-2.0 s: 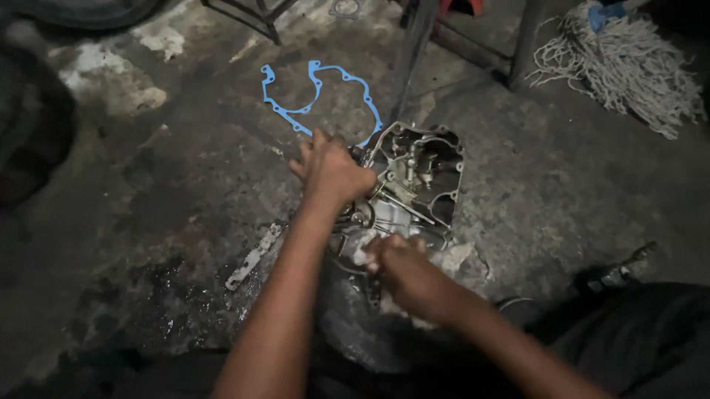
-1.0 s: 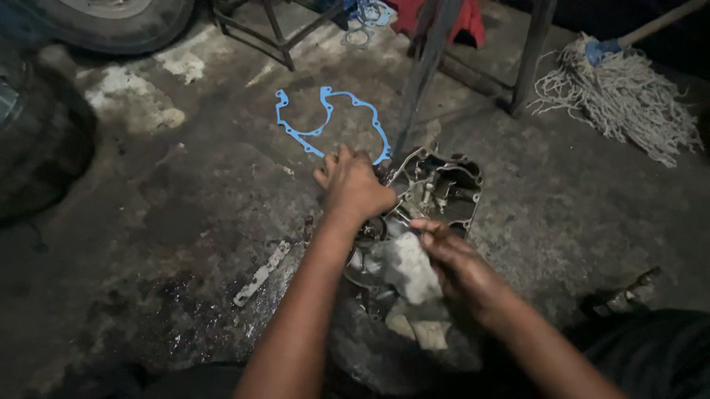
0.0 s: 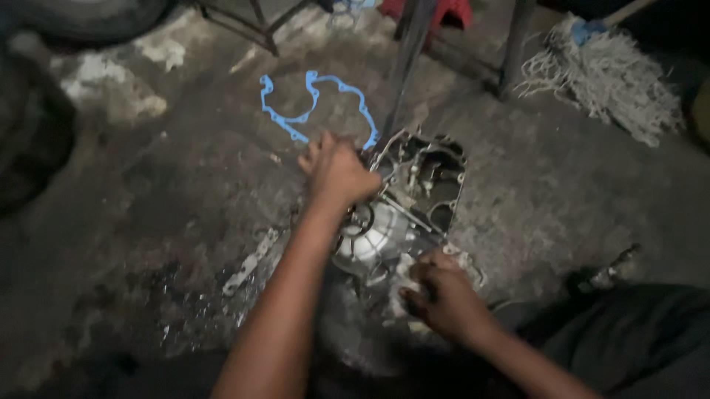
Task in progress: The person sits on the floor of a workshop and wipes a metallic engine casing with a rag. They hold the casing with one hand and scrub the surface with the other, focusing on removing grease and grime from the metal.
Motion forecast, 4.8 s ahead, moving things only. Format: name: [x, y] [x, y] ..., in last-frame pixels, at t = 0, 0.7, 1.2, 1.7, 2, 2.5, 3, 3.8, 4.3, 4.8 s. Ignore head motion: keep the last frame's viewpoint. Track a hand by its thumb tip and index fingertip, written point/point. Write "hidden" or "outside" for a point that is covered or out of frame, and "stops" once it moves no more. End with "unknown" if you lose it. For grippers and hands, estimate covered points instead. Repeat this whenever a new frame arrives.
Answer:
metal engine casing: [384, 211] [392, 210] [387, 215] [393, 212] [408, 218] [403, 221] [403, 220] [400, 220] [397, 223] [407, 225]
dirty white rag: [408, 286] [380, 306] [363, 316] [375, 316] [385, 316] [375, 324] [375, 323] [375, 326] [379, 324] [429, 321]
left hand: [365, 179]/[353, 142] [373, 182]/[354, 147] [385, 186]/[351, 144] [371, 187]/[354, 151] [383, 187]/[373, 157] [379, 196]/[370, 167] [377, 196]/[366, 165] [380, 191]/[364, 160] [378, 196]/[361, 164] [384, 203]/[370, 165]
right hand: [405, 292]/[418, 283] [368, 272]/[355, 256] [363, 280]/[355, 266] [364, 270]/[355, 254] [374, 269]/[361, 250] [375, 281]/[369, 267] [371, 274]/[363, 264] [370, 273]/[360, 258] [382, 287]/[351, 259] [434, 295]/[422, 292]

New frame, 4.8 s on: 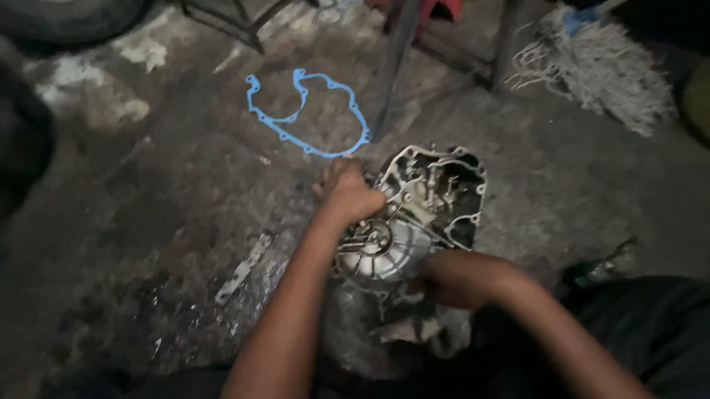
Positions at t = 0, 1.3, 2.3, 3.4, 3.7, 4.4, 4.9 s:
metal engine casing: [399, 225] [399, 228] [398, 224] [376, 219] [369, 210] stops
dirty white rag: [427, 324] [516, 265] [500, 278] [489, 287] [478, 296] [429, 320] [447, 335]
left hand: [375, 205]/[359, 165] [369, 207]/[350, 164] [382, 190]/[367, 172] [383, 199]/[376, 162] [393, 190]/[359, 156] [368, 159]/[358, 154] [366, 158]/[356, 154]
right hand: [431, 297]/[419, 294] [526, 216]/[513, 208] [512, 239]/[489, 208] [480, 270]/[447, 236] [465, 273]/[438, 239] [396, 272]/[391, 258] [421, 296]/[412, 273]

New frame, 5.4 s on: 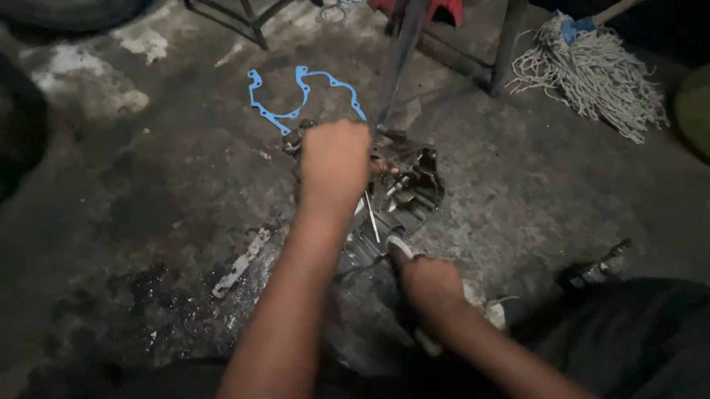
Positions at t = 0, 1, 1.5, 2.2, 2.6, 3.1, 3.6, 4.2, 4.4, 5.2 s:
dirty white rag: [472, 301] [440, 305] [444, 323] [439, 310] [397, 296] [385, 297] [389, 284] [444, 304] [489, 302] [486, 255]
left hand: [363, 149]/[358, 145] [362, 155]/[353, 148] [374, 165]/[351, 149] [382, 161]/[344, 134] [383, 159]/[344, 137] [384, 162]/[354, 143] [361, 151]/[352, 147] [358, 139]/[357, 143] [367, 148]/[358, 143] [376, 163]/[342, 143]
right hand: [407, 266]/[396, 248] [407, 257]/[398, 236] [410, 293]/[391, 265] [434, 267]/[419, 239] [405, 247]/[404, 229] [389, 245]/[393, 243] [385, 241]/[376, 244] [419, 277]/[401, 240] [484, 275]/[453, 250] [501, 233]/[494, 192]

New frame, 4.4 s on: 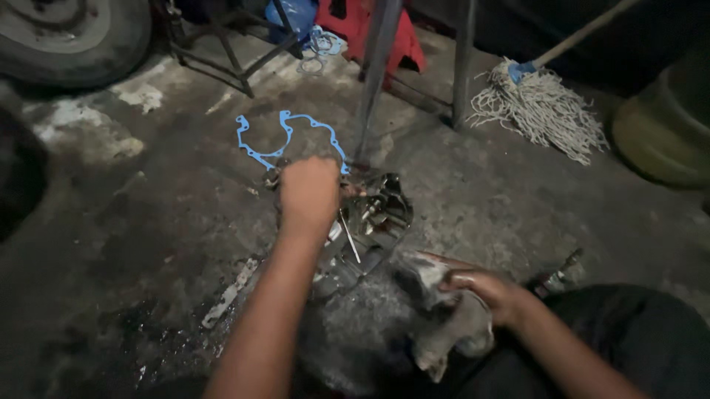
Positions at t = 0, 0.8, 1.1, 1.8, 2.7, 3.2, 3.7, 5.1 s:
metal engine casing: [342, 226] [336, 226] [320, 223] [309, 229] [312, 227] [328, 229] [340, 224] [349, 231]
dirty white rag: [449, 313] [443, 270] [462, 262] [461, 256] [450, 226] [424, 240] [390, 249] [394, 264]
left hand: [334, 182]/[327, 179] [344, 194]/[314, 179] [315, 187]/[290, 161] [279, 197]/[262, 183] [284, 197]/[262, 188] [311, 207]/[283, 175] [333, 182]/[324, 158] [363, 196]/[344, 177]
right hand: [443, 288]/[417, 269] [452, 249]/[447, 216] [472, 247]/[469, 219] [463, 219]/[471, 218] [472, 202]/[464, 203] [433, 234]/[439, 220] [387, 255]/[396, 239] [396, 208]/[395, 213]

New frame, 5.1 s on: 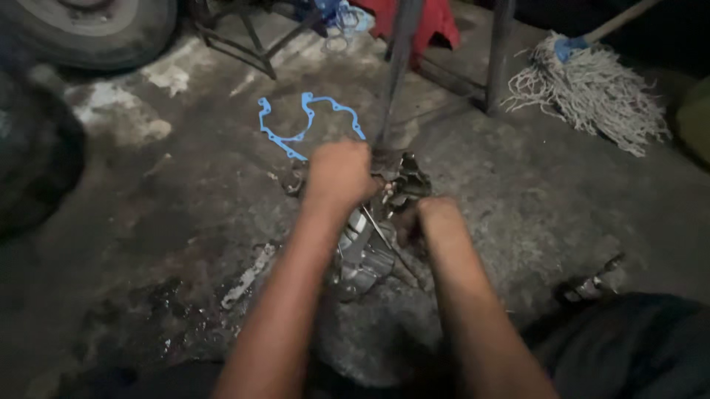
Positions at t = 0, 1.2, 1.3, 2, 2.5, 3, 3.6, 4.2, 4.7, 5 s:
metal engine casing: [364, 222] [362, 216] [360, 219] [364, 216] [365, 220] [366, 217] [366, 218] [364, 217] [358, 208] [360, 211]
dirty white rag: [413, 255] [417, 222] [417, 218] [424, 214] [425, 217] [427, 215] [423, 215] stops
left hand: [380, 185]/[360, 163] [386, 188]/[357, 168] [383, 188]/[356, 169] [382, 182]/[362, 166] [380, 185]/[363, 168] [381, 182]/[364, 168] [383, 186]/[363, 169] [382, 189]/[366, 168] [386, 181]/[356, 164] [396, 176]/[365, 160]
right hand: [416, 195]/[416, 200] [413, 239]/[388, 211] [405, 242]/[372, 215] [401, 236]/[396, 222] [407, 236]/[400, 221] [406, 237]/[396, 220] [404, 238]/[396, 221] [399, 234]/[391, 219] [402, 234]/[391, 219] [404, 240]/[394, 227]

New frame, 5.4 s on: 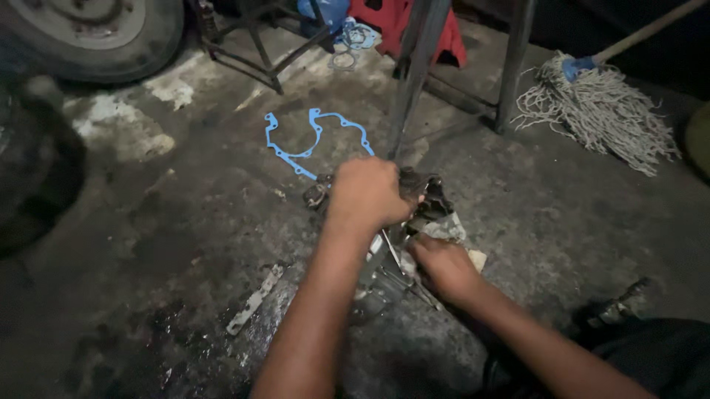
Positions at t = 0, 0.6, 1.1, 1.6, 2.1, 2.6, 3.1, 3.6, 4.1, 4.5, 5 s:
dirty white rag: [444, 238] [560, 239] [438, 251] [426, 259] [441, 252] [438, 250] [440, 247] [433, 253] [428, 254] [443, 261] [457, 242]
left hand: [416, 205]/[384, 191] [408, 210]/[374, 194] [428, 199]/[379, 189] [421, 198]/[382, 192] [417, 198]/[381, 190] [415, 197]/[381, 190] [419, 195]/[386, 189] [415, 190]/[381, 189] [416, 188]/[381, 186] [417, 187]/[381, 186] [418, 177]/[383, 181]
right hand: [428, 267]/[414, 247] [634, 211]/[594, 197] [448, 247]/[449, 233] [414, 271]/[415, 253] [393, 271]/[400, 249] [414, 287]/[405, 267] [406, 259]/[409, 245] [419, 269]/[411, 245] [435, 255]/[428, 247] [450, 243]/[445, 240] [473, 226]/[466, 219]

